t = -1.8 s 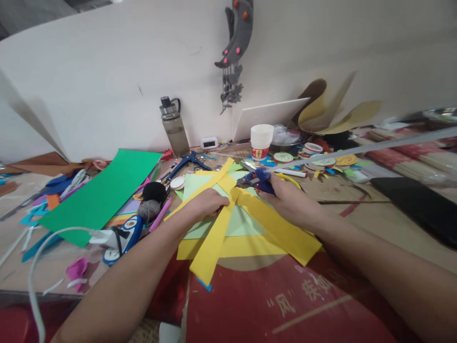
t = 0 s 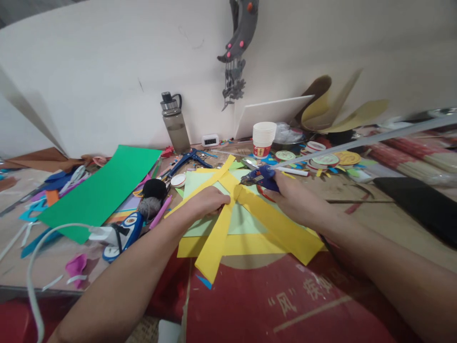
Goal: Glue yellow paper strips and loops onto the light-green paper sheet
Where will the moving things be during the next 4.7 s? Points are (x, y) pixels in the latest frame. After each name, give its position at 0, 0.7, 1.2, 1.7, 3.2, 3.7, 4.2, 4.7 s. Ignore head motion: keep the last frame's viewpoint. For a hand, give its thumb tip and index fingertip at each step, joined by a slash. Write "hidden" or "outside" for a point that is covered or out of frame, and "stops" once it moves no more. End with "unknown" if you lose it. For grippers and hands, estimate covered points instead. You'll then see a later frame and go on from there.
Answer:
narrow yellow paper strip: (218, 238) (218, 237) (216, 236) (218, 237) (214, 243) stops
right hand: (264, 187)/(266, 184) (265, 187)/(269, 185) (266, 190)/(267, 186) (266, 193)/(268, 191) (265, 191)/(267, 190) (266, 191)/(269, 193) (262, 192)/(265, 192) (260, 190)/(263, 189)

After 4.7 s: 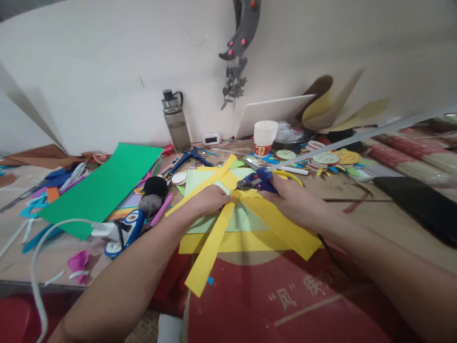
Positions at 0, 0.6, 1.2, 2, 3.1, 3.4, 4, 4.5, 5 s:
blue hot glue gun: (261, 180) (267, 176) (261, 175) (262, 178) (263, 172) (264, 173) (268, 173) (265, 173) (308, 165)
narrow yellow paper strip: (213, 243) (213, 243) (211, 243) (211, 243) (211, 242) (212, 241) (212, 236) (212, 236) (207, 233)
right hand: (261, 188)/(264, 187) (267, 187)/(271, 188) (263, 185)/(265, 183) (263, 187)/(263, 184) (264, 182)/(267, 181) (265, 182)/(265, 181) (270, 182)/(271, 179) (267, 183)/(269, 180) (302, 175)/(307, 185)

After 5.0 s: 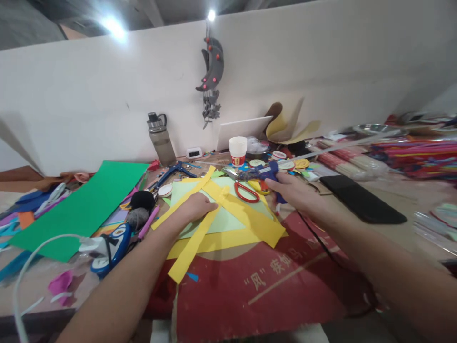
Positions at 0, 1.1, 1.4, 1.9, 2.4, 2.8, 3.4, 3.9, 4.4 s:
blue hot glue gun: (268, 172) hidden hidden (317, 198) stops
narrow yellow paper strip: (194, 241) (195, 238) (195, 238) (197, 239) (196, 241) (194, 239) (192, 233) (192, 230) (186, 219)
narrow yellow paper strip: (186, 196) (203, 181) (205, 181) (207, 179) (210, 177) (194, 205) (211, 180) (192, 213) (185, 216)
left hand: (218, 205)/(206, 213) (197, 185)/(195, 185) (199, 187)/(197, 185) (205, 184)/(202, 180) (211, 181)/(207, 178) (209, 175)/(208, 174) (210, 181)/(211, 178) (214, 175)/(212, 176) (216, 173)/(218, 170)

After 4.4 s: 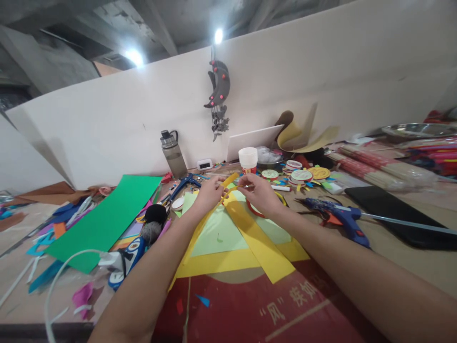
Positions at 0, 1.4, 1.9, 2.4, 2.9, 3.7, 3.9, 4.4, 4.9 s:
narrow yellow paper strip: (198, 233) (208, 226) (211, 224) (213, 224) (213, 226) (219, 229) (216, 231) (218, 231) (221, 230)
narrow yellow paper strip: (196, 231) (206, 225) (210, 223) (212, 223) (213, 224) (219, 228) (217, 230) (217, 230) (221, 229)
left hand: (227, 186)/(229, 183) (240, 189)/(240, 196) (240, 186)/(240, 192) (239, 184)/(241, 189) (240, 186)/(243, 189) (245, 189)/(242, 194) (245, 189)/(243, 195) stops
right hand: (239, 187)/(239, 186) (246, 177)/(250, 167) (245, 174)/(248, 166) (244, 174)/(248, 164) (245, 172)/(249, 162) (238, 181)/(242, 169) (237, 185)/(241, 173) (245, 170)/(246, 167) (240, 177)/(240, 175)

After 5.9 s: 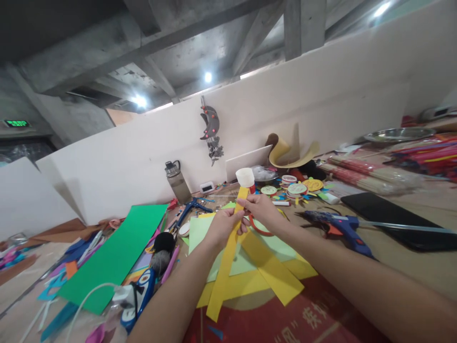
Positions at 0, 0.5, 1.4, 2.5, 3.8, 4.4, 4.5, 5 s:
narrow yellow paper strip: (228, 254) (234, 254) (236, 253) (245, 257) (236, 251) (240, 246) (240, 248) (250, 248)
narrow yellow paper strip: (227, 253) (233, 253) (236, 252) (244, 256) (235, 250) (239, 245) (240, 247) (250, 247)
left hand: (247, 210)/(248, 216) (251, 213)/(251, 221) (253, 214)/(253, 223) (261, 224)/(263, 232) (240, 216)/(257, 226) (256, 225)/(260, 234) (255, 226)/(259, 235) (260, 229)/(264, 240)
right hand: (236, 197)/(243, 210) (244, 190)/(252, 203) (239, 197)/(248, 209) (252, 188)/(252, 200) (241, 205)/(244, 201) (251, 185)/(252, 194) (250, 185)/(251, 193) (251, 189)/(253, 194)

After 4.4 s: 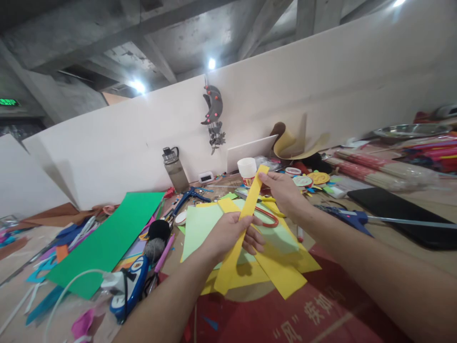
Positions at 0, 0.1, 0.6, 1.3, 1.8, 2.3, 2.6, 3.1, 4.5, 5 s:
narrow yellow paper strip: (239, 236) (239, 238) (250, 239) (222, 217) (225, 223) (236, 228) (240, 231) (246, 237) (242, 247) (239, 247)
narrow yellow paper strip: (239, 235) (239, 237) (249, 238) (222, 217) (225, 223) (236, 228) (240, 231) (246, 237) (242, 247) (239, 247)
wide yellow paper strip: (270, 258) (270, 258) (270, 258) (270, 258) (254, 259) (256, 263) (258, 265) (254, 268) (241, 267) (241, 266)
left hand: (258, 215)/(261, 225) (258, 215)/(261, 225) (262, 219)/(265, 231) (221, 201)/(227, 204) (222, 203)/(231, 205) (231, 207)/(234, 207) (239, 210)/(238, 214) (242, 215)/(240, 221) (226, 218)/(235, 216) (226, 218)/(234, 213)
right hand: (254, 173)/(255, 183) (254, 173)/(254, 182) (254, 178)/(256, 184) (242, 205)/(240, 208) (241, 227)/(239, 227) (241, 218)/(240, 217) (242, 211)/(243, 215) (241, 214)/(233, 210) (243, 227)/(234, 229) (240, 227)/(233, 227)

